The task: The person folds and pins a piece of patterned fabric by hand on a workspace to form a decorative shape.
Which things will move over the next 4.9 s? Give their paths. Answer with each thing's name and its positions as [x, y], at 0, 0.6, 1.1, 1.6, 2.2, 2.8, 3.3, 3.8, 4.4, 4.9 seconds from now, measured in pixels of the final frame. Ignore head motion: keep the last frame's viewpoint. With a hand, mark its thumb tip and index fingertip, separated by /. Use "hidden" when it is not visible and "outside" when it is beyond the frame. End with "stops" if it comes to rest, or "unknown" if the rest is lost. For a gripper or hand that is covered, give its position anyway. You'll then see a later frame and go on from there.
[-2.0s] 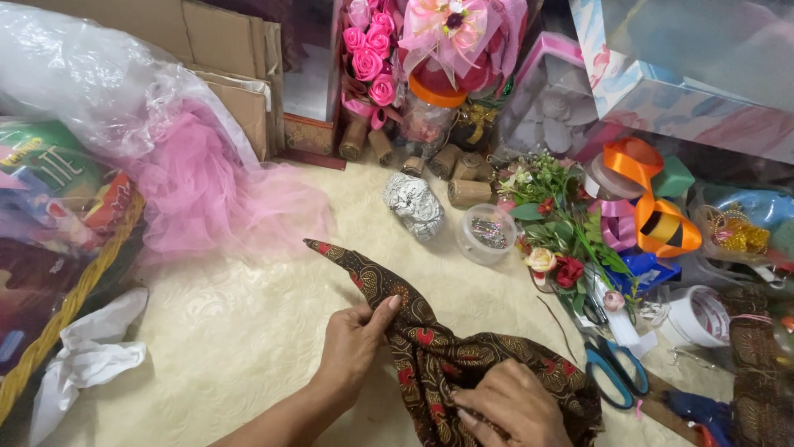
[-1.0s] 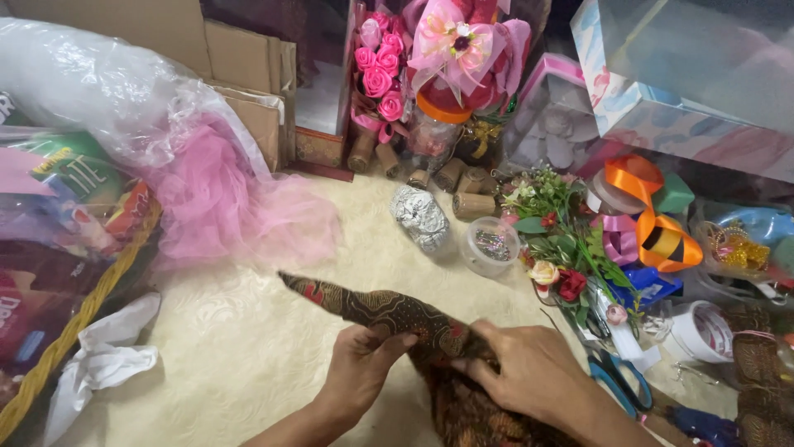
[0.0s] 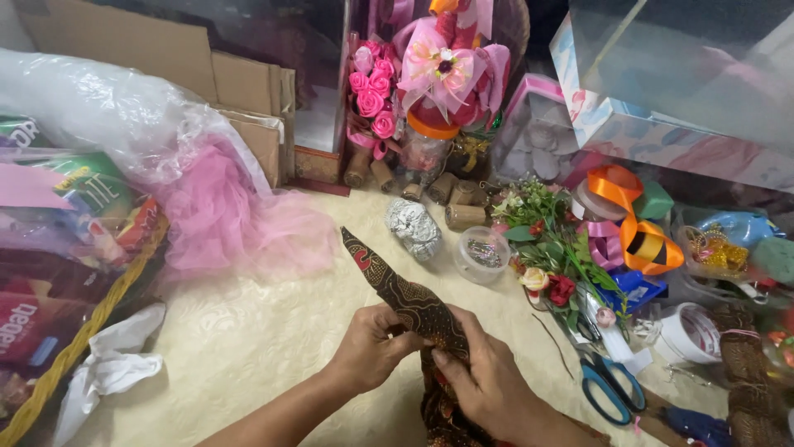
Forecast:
brown and red patterned batik fabric: [442, 348] [448, 362] [449, 367] [440, 371] [447, 397] [434, 403] [445, 398] [452, 393] stops
left hand: [430, 338]/[435, 338] [423, 369]/[407, 347] [415, 351]/[439, 327] [410, 344]/[420, 334] [424, 381]/[429, 329] [413, 371]/[419, 336] [380, 389]/[411, 345] [400, 367]/[423, 329] [400, 371]/[416, 329] [395, 343]/[414, 313]
right hand: [439, 350]/[434, 310] [440, 356]/[427, 343] [430, 368]/[429, 368] [422, 376]/[421, 369] [439, 376]/[429, 343] [419, 376]/[418, 348] [433, 367]/[423, 363] [450, 360]/[449, 337] [446, 360]/[447, 344] [444, 361]/[441, 342]

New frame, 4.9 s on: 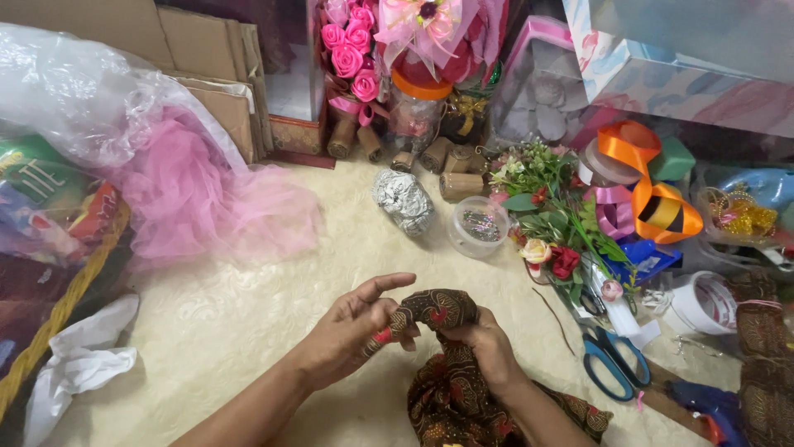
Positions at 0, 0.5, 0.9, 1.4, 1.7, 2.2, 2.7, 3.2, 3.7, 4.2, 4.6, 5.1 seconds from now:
brown and red patterned batik fabric: [455, 363] [445, 362] [446, 339] [442, 342] [432, 342] [428, 347] [438, 358] [452, 356] [451, 363] [447, 358] [429, 355] [439, 342]
left hand: [392, 314]/[413, 281] [435, 335]/[438, 340] [419, 324]/[425, 321] [433, 331]/[439, 301] [432, 323]/[434, 311] [426, 328]/[429, 286] [423, 310]/[379, 317] [426, 306]/[386, 319] [427, 306]/[383, 314] [433, 320]/[434, 308] [422, 314]/[421, 310] [425, 319]/[425, 313]
right hand: [447, 328]/[444, 308] [437, 328]/[421, 309] [427, 337]/[440, 295] [451, 325]/[454, 317] [448, 330]/[450, 325] [441, 347]/[429, 327] [473, 425]/[453, 382] outside outside [489, 355]/[466, 309] [460, 351]/[448, 293] [429, 387]/[416, 366]

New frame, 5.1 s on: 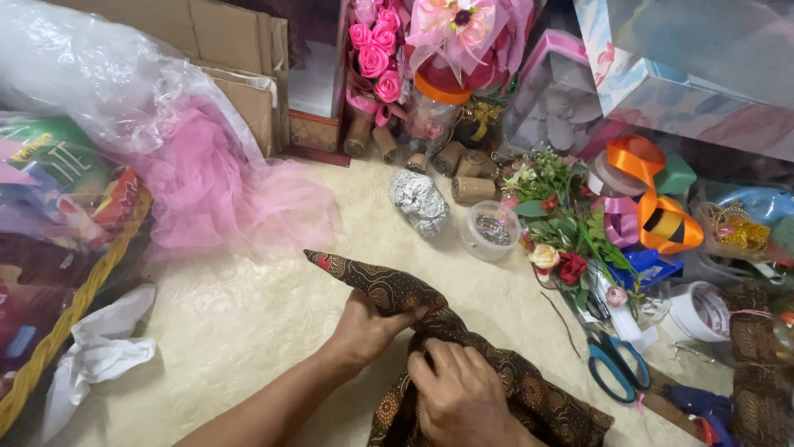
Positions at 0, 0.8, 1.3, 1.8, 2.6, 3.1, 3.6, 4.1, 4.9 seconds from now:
brown and red patterned batik fabric: [444, 333] [442, 345] [432, 349] [456, 373] [492, 402] [490, 397] [501, 398] [483, 386] [462, 384]
left hand: [431, 310]/[430, 305] [417, 309]/[415, 311] [419, 310]/[417, 308] [412, 303]/[387, 316] [436, 341]/[432, 329] [436, 344]/[432, 331] [447, 355]/[451, 341] [440, 354]/[439, 350] [437, 339]/[439, 329]
right hand: [433, 377]/[420, 356] [411, 389]/[389, 361] [472, 323]/[450, 299] outside/[545, 364] [616, 439]/[614, 367] [591, 415]/[577, 395] [575, 321]/[571, 325] [527, 384]/[520, 364] outside/[453, 427]

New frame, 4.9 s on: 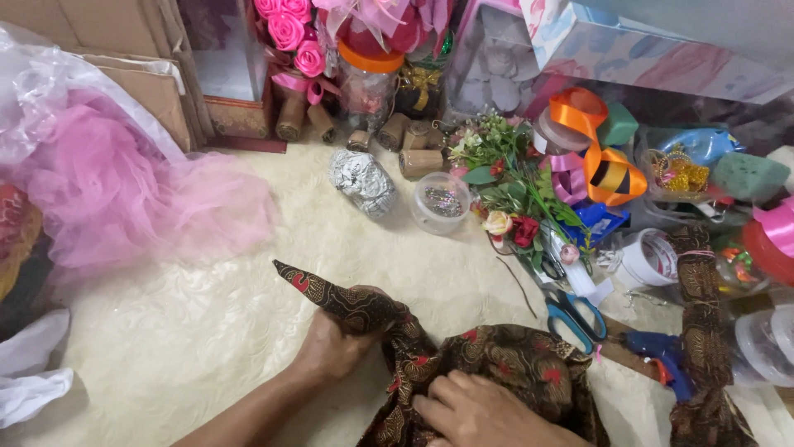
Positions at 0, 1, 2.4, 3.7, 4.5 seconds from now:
brown and red patterned batik fabric: [422, 360] [414, 356] [479, 327] [436, 330] [432, 318]
left hand: [391, 320]/[394, 310] [392, 317]/[391, 306] [466, 249]/[471, 222] [424, 311]/[435, 276] [439, 301]/[435, 288]
right hand: [427, 438]/[418, 403] [435, 404]/[415, 374] outside [478, 300]/[450, 299] [452, 306]/[464, 279]

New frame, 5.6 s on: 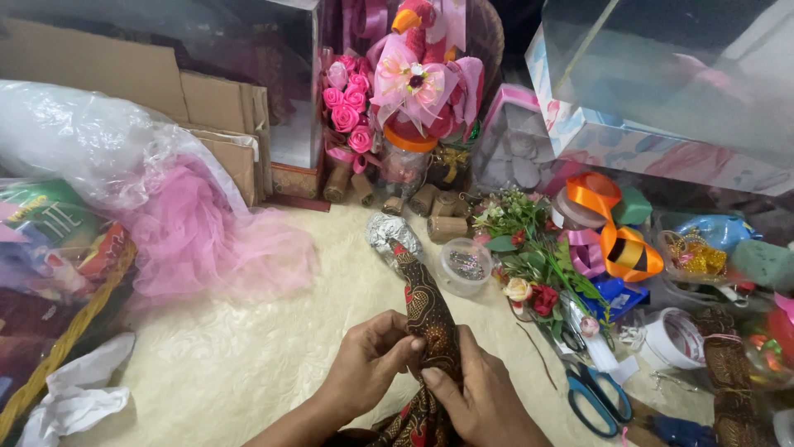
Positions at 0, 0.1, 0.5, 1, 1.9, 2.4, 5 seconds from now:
brown and red patterned batik fabric: [437, 354] [441, 354] [443, 367] [443, 367] [420, 368] stops
left hand: [423, 341]/[419, 342] [428, 345]/[421, 351] [441, 378]/[436, 368] [425, 345]/[425, 343] [421, 347]/[417, 336] [421, 342]/[421, 336] [406, 350]/[406, 350]
right hand: [430, 362]/[436, 346] [430, 362]/[433, 345] [437, 368]/[415, 342] [451, 386]/[470, 357] [431, 369]/[443, 363] [443, 361]/[447, 358] [449, 366]/[448, 357]

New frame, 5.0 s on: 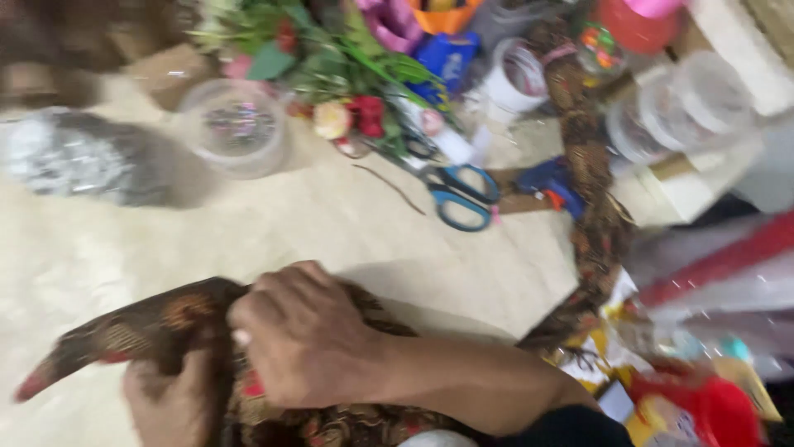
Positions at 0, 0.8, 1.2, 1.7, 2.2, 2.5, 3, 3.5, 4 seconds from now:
brown and red patterned batik fabric: [230, 341] [228, 351] [208, 359] [201, 367] [220, 342] [226, 317] [196, 327] [203, 316] [189, 287]
left hand: [206, 325]/[210, 316] [219, 301]/[182, 332] [207, 328]/[163, 335] [218, 348]/[168, 316] [199, 361]/[145, 326] [203, 340]/[150, 306] [183, 319]/[133, 304] [180, 329]/[174, 334] [225, 364]/[189, 300]
right hand: [252, 336]/[243, 328] [228, 336]/[222, 336] [205, 360]/[204, 361] [216, 377]/[206, 380] [226, 299]/[214, 305] [204, 265]/[197, 278] [186, 326]/[173, 296] [191, 349]/[182, 299] [204, 293]/[192, 282]

